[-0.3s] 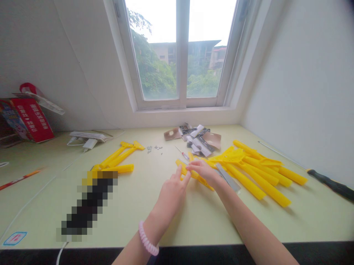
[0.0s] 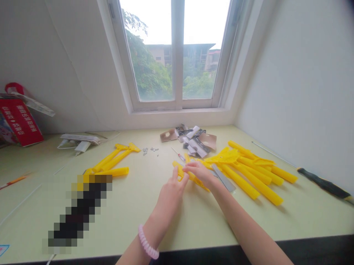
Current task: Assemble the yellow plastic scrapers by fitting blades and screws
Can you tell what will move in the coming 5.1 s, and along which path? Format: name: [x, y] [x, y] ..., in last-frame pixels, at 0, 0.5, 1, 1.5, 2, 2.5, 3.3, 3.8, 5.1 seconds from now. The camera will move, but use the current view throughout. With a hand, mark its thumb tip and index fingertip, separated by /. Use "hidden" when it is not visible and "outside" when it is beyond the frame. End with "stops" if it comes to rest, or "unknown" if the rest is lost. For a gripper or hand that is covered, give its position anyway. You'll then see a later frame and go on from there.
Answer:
yellow scraper with blade: [179, 174] [180, 174] [178, 176] [175, 177] [153, 180] [145, 180] [159, 184] stops
yellow plastic clamp plate: [189, 174] [187, 173] [185, 173] [180, 171] [154, 154] [142, 155] [164, 157] [163, 157] [160, 159]
small metal screw: hidden hidden hidden hidden hidden [157, 151] [172, 156] [171, 157] hidden
left hand: [177, 185]/[188, 172] [176, 185]/[189, 173] [175, 187]/[186, 174] [174, 188]/[184, 177] [157, 161]/[150, 155] [146, 163]/[137, 158] [165, 164]/[160, 156] [165, 165]/[160, 156] [163, 166]/[156, 159]
right hand: [185, 169]/[188, 173] [185, 169]/[188, 173] [185, 171]/[187, 176] [182, 163]/[181, 169] [172, 160]/[168, 158] [162, 156]/[158, 157] [173, 156]/[172, 156] [173, 157]/[171, 157] [185, 152]/[184, 153]

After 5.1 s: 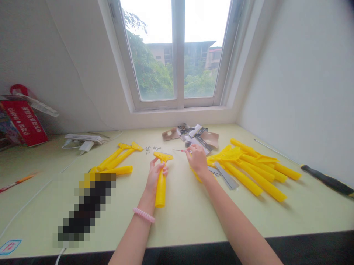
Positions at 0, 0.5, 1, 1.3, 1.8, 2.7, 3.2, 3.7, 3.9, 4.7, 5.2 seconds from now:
right hand: [187, 151]/[186, 151] [194, 150]/[189, 150] [194, 150]/[189, 149] [194, 150]/[189, 149] [193, 150]/[192, 151] [194, 149]/[194, 154] [193, 150]/[190, 149] [193, 151]/[191, 150] [194, 150]/[193, 153] [191, 153]/[190, 153] [189, 155]/[190, 154]

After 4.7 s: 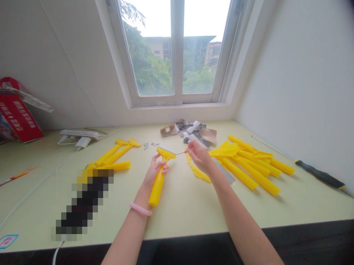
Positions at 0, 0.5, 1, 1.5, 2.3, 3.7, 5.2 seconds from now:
yellow plastic clamp plate: [166, 154] [166, 153] [167, 154] [167, 154] [167, 154] [156, 153] [154, 154]
small thin screwdriver: [187, 152] [187, 152] [188, 152] [187, 153] [186, 151] [169, 157] [169, 157]
left hand: [167, 162]/[161, 153] [167, 161]/[161, 153] [167, 162]/[162, 154] [168, 163]/[163, 154] [167, 162]/[163, 154] [159, 158]/[153, 154] [158, 159]/[150, 154]
right hand: [188, 149]/[188, 149] [187, 151]/[188, 150] [187, 151]/[189, 152] [185, 151]/[189, 153] [186, 149]/[189, 149] [163, 143]/[162, 144] [173, 150]/[171, 149]

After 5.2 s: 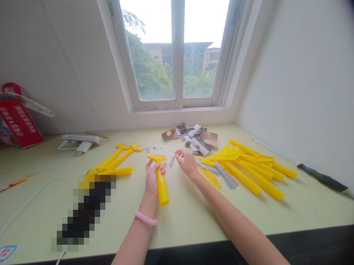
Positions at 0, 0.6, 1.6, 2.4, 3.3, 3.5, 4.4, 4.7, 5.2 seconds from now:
yellow scraper with blade: [161, 181] [161, 181] [164, 185] [164, 186] stops
yellow plastic clamp plate: [157, 158] [160, 158] [170, 159] [170, 159] [174, 162] stops
small thin screwdriver: [172, 161] [185, 151] [186, 152] [186, 152] [187, 153] [188, 154] [189, 155] stops
left hand: [161, 164]/[153, 159] [163, 164]/[156, 159] [171, 167]/[165, 159] [171, 167]/[165, 159] [175, 170]/[169, 161] stops
right hand: [175, 154]/[174, 153] [188, 152]/[186, 147] [194, 151]/[188, 151] [193, 150]/[188, 151] [193, 151]/[188, 146] [194, 151]/[190, 147] [194, 151]/[193, 153] stops

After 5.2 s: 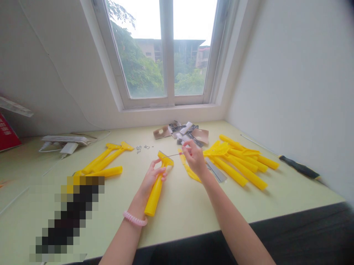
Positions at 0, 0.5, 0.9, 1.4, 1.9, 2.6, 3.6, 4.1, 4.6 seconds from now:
yellow scraper with blade: [157, 185] [156, 186] [156, 186] [155, 186] [156, 186] [155, 185] [156, 185] [127, 162] [126, 157]
yellow plastic clamp plate: [165, 160] [165, 160] [165, 160] [164, 160] [164, 160] [163, 159] [164, 159] [109, 154] hidden
small thin screwdriver: [180, 153] [179, 153] [178, 152] [176, 155] [175, 156] [174, 155] [177, 154] [180, 147] [168, 158]
left hand: [167, 168]/[161, 160] [167, 168]/[161, 160] [167, 168]/[161, 160] [166, 168]/[160, 160] [167, 168]/[161, 160] [165, 167]/[160, 158] [166, 166]/[161, 159] [127, 156]/[110, 154] [130, 155]/[127, 150]
right hand: [184, 148]/[183, 148] [183, 148]/[184, 149] [186, 148]/[184, 148] [182, 151]/[181, 150] [180, 154]/[179, 154] [180, 152]/[180, 148] [181, 151]/[181, 152] [185, 149]/[181, 147] [171, 160]/[169, 158]

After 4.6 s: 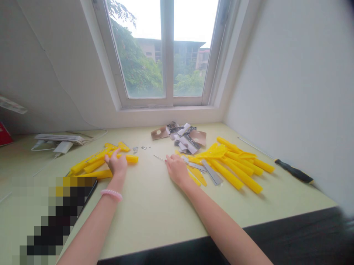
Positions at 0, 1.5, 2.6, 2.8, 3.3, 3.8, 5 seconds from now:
small thin screwdriver: [164, 160] [174, 162] [174, 162] [174, 162] [174, 162] hidden hidden
yellow scraper handle: [224, 172] [175, 173] [164, 184] [164, 184] [164, 185] [163, 187] [165, 195]
gray metal blade: [211, 172] [211, 172] [210, 167] [210, 166] [208, 159] [190, 149] [173, 160]
left hand: [126, 156]/[124, 150] [167, 157]/[170, 157] [167, 159]/[167, 163] [167, 158]/[167, 163] [167, 159]/[168, 163] [168, 160]/[169, 164] [175, 165]/[176, 163]
right hand: [168, 162]/[166, 159] [171, 172]/[174, 170] [215, 170]/[212, 168] [216, 168]/[213, 168] [208, 162]/[208, 160] [188, 149]/[188, 151] [174, 160]/[174, 158]

